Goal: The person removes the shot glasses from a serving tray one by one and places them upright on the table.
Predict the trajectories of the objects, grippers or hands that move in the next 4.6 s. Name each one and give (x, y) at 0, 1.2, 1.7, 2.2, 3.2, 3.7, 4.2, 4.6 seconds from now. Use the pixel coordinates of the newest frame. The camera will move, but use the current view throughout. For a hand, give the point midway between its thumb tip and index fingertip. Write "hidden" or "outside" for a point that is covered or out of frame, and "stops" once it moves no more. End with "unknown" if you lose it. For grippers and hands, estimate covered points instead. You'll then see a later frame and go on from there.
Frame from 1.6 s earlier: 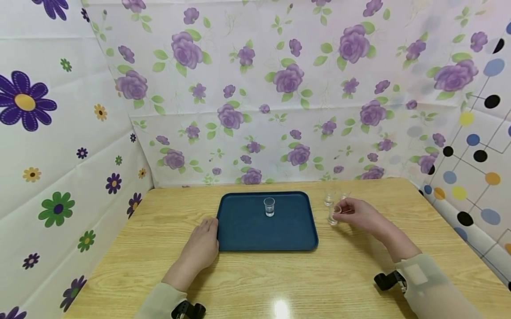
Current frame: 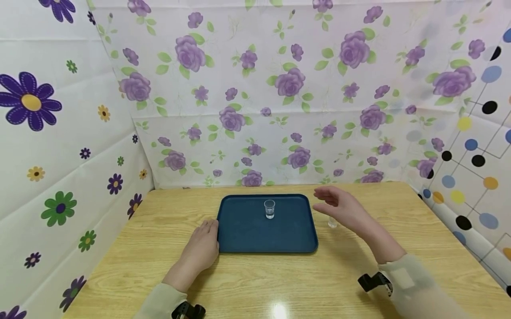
clear shot glass: (270, 209) (269, 209) (270, 209) (268, 213) (276, 215) (285, 213) (296, 213) (308, 211)
right hand: (310, 196) (266, 202) (266, 204) (261, 209) (269, 210) (280, 209) (291, 209) (302, 208)

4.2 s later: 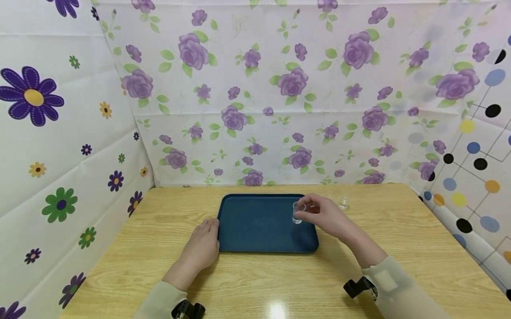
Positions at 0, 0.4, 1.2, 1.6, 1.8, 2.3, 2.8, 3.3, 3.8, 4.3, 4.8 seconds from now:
clear shot glass: (298, 213) (310, 212) (337, 204) (349, 202) (355, 202) (358, 209) (356, 216) stops
right hand: (292, 209) (304, 208) (332, 199) (344, 196) (348, 197) (351, 205) (349, 210) (347, 212) (349, 205) (336, 199) (304, 220)

